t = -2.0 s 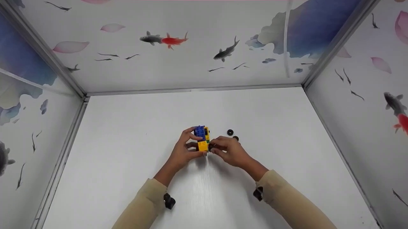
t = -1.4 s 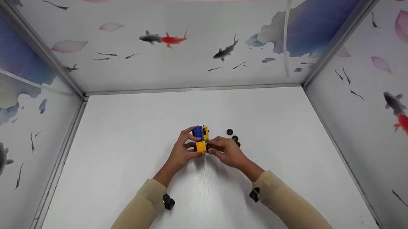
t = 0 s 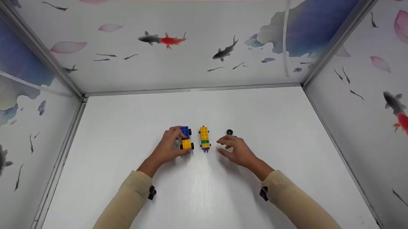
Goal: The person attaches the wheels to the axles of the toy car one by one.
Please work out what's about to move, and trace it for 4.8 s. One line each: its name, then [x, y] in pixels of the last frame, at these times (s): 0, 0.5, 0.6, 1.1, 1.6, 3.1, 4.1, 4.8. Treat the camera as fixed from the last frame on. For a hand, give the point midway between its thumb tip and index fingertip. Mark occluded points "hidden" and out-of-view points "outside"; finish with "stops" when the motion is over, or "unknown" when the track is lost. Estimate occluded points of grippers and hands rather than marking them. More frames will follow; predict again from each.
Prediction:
black toy wheel: [193, 146] [185, 147] [186, 147] [185, 149] [185, 149] hidden hidden hidden
left hand: [191, 145] [185, 147] [184, 147] [185, 146] [186, 146] [212, 137] [213, 138] [215, 142]
right hand: [220, 148] [221, 145] [219, 145] [209, 142] [210, 141] [210, 141] [225, 134] [229, 136]

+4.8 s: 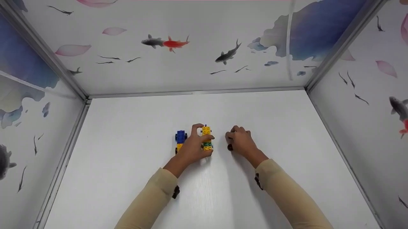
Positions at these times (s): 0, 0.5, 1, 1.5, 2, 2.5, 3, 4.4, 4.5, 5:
black toy wheel: hidden [226, 135] [221, 132] [217, 130] [214, 131] [214, 130] [214, 132] [211, 133] stops
left hand: [217, 145] [216, 145] [215, 141] [212, 136] [210, 135] [210, 135] [212, 136] [213, 144] stops
right hand: [231, 140] [227, 136] [221, 133] [218, 132] [216, 132] [216, 132] [216, 133] [229, 137] [233, 137] [230, 148]

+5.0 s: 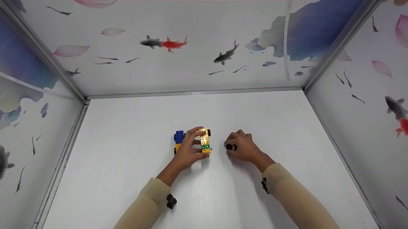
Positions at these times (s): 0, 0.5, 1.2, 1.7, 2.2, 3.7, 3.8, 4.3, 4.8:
black toy wheel: [229, 146] [228, 145] [220, 142] [214, 144] [213, 144] [213, 144] [213, 145] [211, 145] [214, 148]
left hand: [211, 144] [210, 144] [211, 145] [210, 147] [211, 147] [212, 148] [212, 148] [210, 141] [211, 135]
right hand: [229, 148] [228, 146] [221, 145] [216, 147] [215, 146] [213, 147] [213, 147] [212, 145] [214, 129]

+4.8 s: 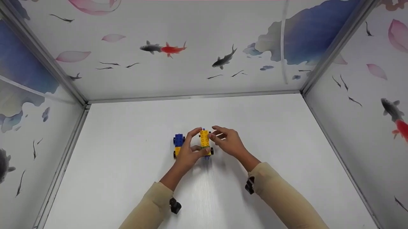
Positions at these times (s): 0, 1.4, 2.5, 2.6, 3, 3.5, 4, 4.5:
black toy wheel: [210, 135] hidden [205, 153] [203, 153] [199, 154] [199, 152] [200, 149] hidden
black toy wheel: [212, 151] [206, 151] [194, 138] [193, 138] [196, 136] [198, 136] hidden hidden
left hand: [209, 138] [204, 138] [201, 132] [202, 132] [206, 135] stops
right hand: [212, 132] [212, 131] [212, 151] [211, 154] [209, 158] [209, 155] [209, 154] [218, 150]

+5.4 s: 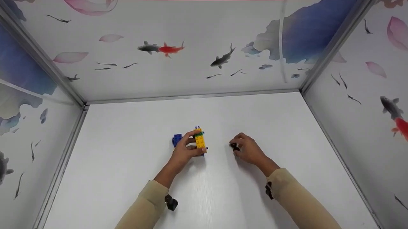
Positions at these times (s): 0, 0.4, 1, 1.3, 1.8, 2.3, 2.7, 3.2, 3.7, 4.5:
black toy wheel: [233, 144] [233, 144] [229, 142] [220, 137] [210, 136] [210, 136] [209, 137] [209, 135] [206, 135] [205, 135]
right hand: [234, 148] [235, 147] [229, 144] [221, 139] [212, 138] [211, 138] [211, 138] [212, 137] [227, 145] [231, 145]

